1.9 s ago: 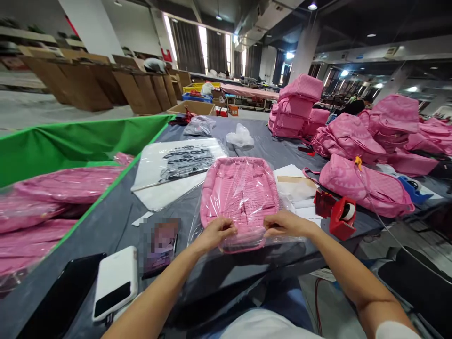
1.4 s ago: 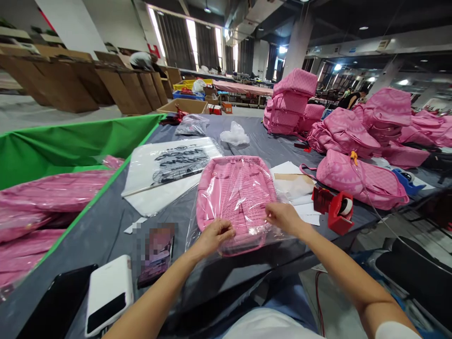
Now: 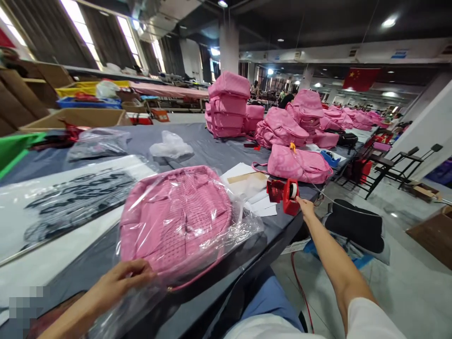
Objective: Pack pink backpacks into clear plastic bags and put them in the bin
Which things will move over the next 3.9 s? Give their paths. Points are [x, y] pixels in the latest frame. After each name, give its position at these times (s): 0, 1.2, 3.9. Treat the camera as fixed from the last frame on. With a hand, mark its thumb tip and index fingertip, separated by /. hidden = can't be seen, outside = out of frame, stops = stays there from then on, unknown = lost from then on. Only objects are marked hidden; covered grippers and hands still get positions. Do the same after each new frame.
right hand: [296, 195]/[296, 203] [169, 260]/[171, 262] outside/[17, 265]

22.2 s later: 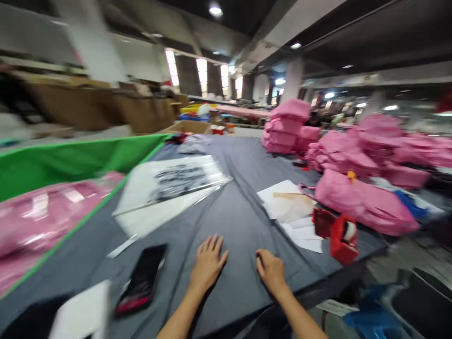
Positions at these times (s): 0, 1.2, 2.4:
left hand: [223, 252]/[222, 240] [171, 254]/[156, 241] [166, 278]/[147, 268]

